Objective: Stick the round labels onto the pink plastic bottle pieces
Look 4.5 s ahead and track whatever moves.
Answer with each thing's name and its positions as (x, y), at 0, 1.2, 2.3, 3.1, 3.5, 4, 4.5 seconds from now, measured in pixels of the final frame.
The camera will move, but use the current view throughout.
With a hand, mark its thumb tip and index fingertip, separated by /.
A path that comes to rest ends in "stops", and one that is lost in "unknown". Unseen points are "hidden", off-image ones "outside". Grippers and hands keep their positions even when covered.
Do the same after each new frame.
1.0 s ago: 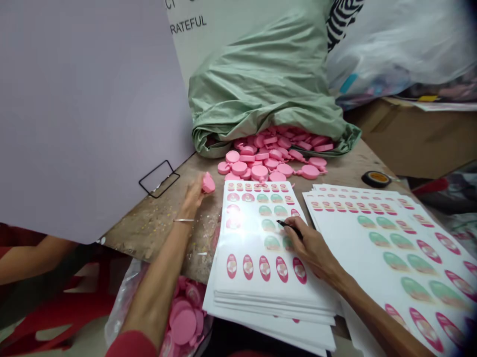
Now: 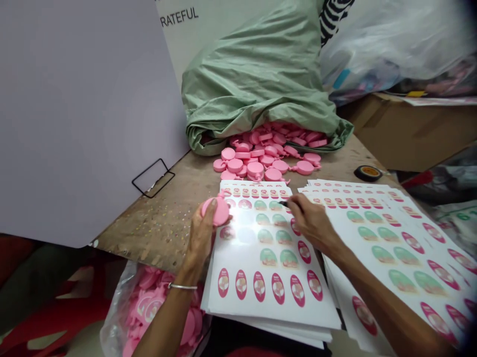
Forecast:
black pen-shaped tool: (285, 204) (273, 197) (276, 215) (275, 214) (270, 213) (269, 192) (258, 169)
pink plastic bottle piece: (216, 211) (230, 208) (243, 218) (243, 218) (242, 218) (229, 223) (194, 187)
pink plastic bottle piece: (274, 175) (274, 175) (274, 175) (274, 175) (274, 175) (274, 175) (252, 176)
round pink label: (244, 204) (250, 196) (244, 217) (244, 216) (243, 217) (229, 221) (193, 186)
left hand: (218, 203)/(220, 202) (231, 197)/(232, 199) (224, 203)/(246, 204) (224, 202)/(246, 201) (245, 211)/(247, 205) (231, 218)/(230, 210) (198, 202)/(201, 203)
right hand: (290, 205)/(287, 208) (256, 193)/(259, 196) (254, 211)/(250, 206) (255, 211)/(251, 206) (257, 211)/(254, 202) (251, 197)/(259, 178) (248, 183)/(249, 167)

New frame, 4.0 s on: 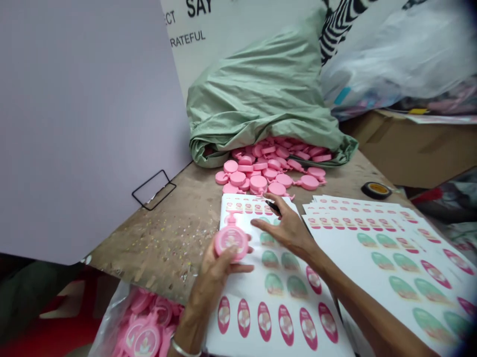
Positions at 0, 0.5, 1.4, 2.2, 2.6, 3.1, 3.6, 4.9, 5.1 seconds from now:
black pen-shaped tool: (274, 207) (261, 181) (244, 214) (246, 219) (247, 219) (255, 222) (270, 226) (279, 248) (279, 248)
pink plastic bottle piece: (231, 243) (195, 200) stops
pink plastic bottle piece: (277, 188) (254, 188) (219, 228) (221, 229) (221, 229) (231, 248) (234, 244) (250, 256) (250, 257)
round pink label: (231, 241) (195, 199) stops
round pink label: hidden hidden hidden hidden hidden (230, 219) (239, 228) (251, 252) (251, 253)
left hand: (235, 239)/(233, 228) (199, 219)/(202, 218) (220, 217)/(221, 215) (222, 218)/(225, 217) (222, 219)/(225, 218) (237, 238)/(242, 233) (230, 232)/(237, 227) (239, 238)/(253, 236) (239, 238)/(253, 236)
right hand: (255, 214)/(263, 193) (251, 198)/(253, 181) (243, 213)/(243, 216) (244, 217)/(244, 221) (245, 217)/(245, 221) (236, 214)/(244, 216) (251, 226)/(249, 221) (263, 251)/(258, 241) (263, 252)/(258, 240)

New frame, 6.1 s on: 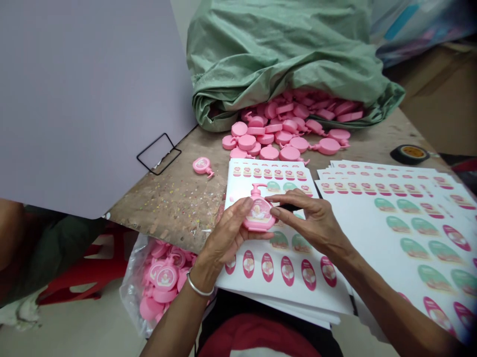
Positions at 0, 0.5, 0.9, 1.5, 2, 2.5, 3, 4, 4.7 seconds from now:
black pen-shaped tool: (289, 207) (282, 187) (306, 151) (305, 133) (291, 164) (275, 203) (253, 194) hidden (282, 212)
pink plastic bottle piece: (258, 215) (265, 219) (199, 197) (201, 186) (198, 188) stops
pink plastic bottle piece: (290, 154) (290, 154) (290, 154) (295, 139) (256, 236) (209, 212) (225, 207) (217, 207) (246, 216)
round pink label: (259, 211) (265, 217) (200, 196) (200, 184) stops
round pink label: hidden (236, 198) (236, 198) (236, 198) (236, 198) (236, 198) (239, 192) (246, 176) (247, 213)
left hand: (251, 199)/(264, 197) (274, 222)/(271, 204) (205, 188)/(205, 191) (203, 173)/(199, 173) (255, 224)/(273, 225) (218, 204)/(219, 200) (229, 196)/(230, 192) (221, 196)/(221, 190) (228, 199)/(247, 195)
right hand: (271, 210)/(265, 200) (261, 208)/(268, 172) (287, 155)/(295, 151) (288, 150)/(301, 136) (269, 244)/(261, 228) (266, 198)/(267, 200) (251, 193)/(252, 196) (255, 174)/(258, 180) (259, 211)/(254, 203)

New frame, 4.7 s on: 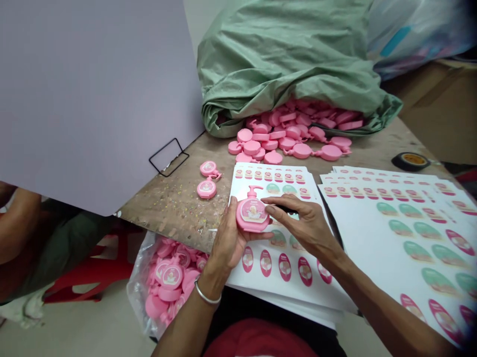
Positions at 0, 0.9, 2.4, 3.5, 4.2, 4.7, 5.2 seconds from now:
black pen-shaped tool: (287, 209) (284, 209) (281, 193) (287, 152) (312, 156) (268, 207) (260, 208)
pink plastic bottle piece: (253, 214) (251, 213) (262, 217) (205, 189) (198, 198) stops
pink plastic bottle piece: (273, 158) (273, 158) (273, 158) (273, 157) (291, 161) (251, 203) (237, 191)
round pink label: (253, 211) (252, 211) (262, 215) (205, 188) (198, 196) stops
left hand: (237, 197)/(253, 195) (235, 196)/(254, 195) (272, 224)/(269, 205) (207, 181)/(201, 183) (243, 195)/(239, 186) (251, 200)/(250, 189) (244, 182)/(245, 182)
right hand: (265, 208)/(260, 202) (263, 209)/(260, 200) (256, 213)/(268, 173) (274, 154)/(285, 157) (293, 153)/(297, 163) (249, 208)/(254, 201) (254, 207)/(256, 209)

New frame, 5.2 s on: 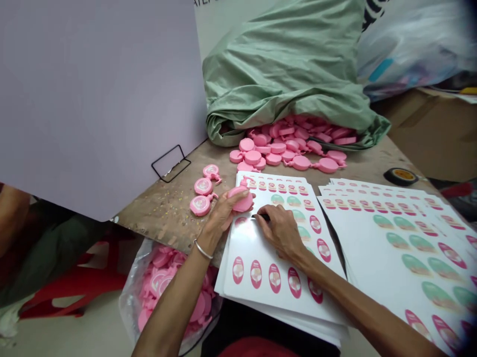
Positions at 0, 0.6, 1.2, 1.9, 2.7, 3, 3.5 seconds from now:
black pen-shaped tool: (262, 217) (261, 221) (290, 204) (294, 215) (293, 218) (291, 217) (294, 199)
pink plastic bottle piece: (240, 199) (246, 198) (247, 199) (263, 218) (263, 220) (262, 219) (265, 221)
round pink label: (242, 224) (242, 224) (262, 203) (262, 217) stops
left hand: (248, 191)/(249, 191) (252, 191)/(251, 191) (250, 189)/(253, 189) (248, 196)/(269, 202) (247, 197)/(267, 203) (244, 196)/(268, 204) (275, 225)/(269, 206)
right hand: (257, 216)/(258, 218) (254, 221)/(257, 223) (274, 204)/(273, 202) (277, 215)/(272, 207) (278, 216)/(272, 209) (277, 216)/(272, 209) (268, 210)/(278, 183)

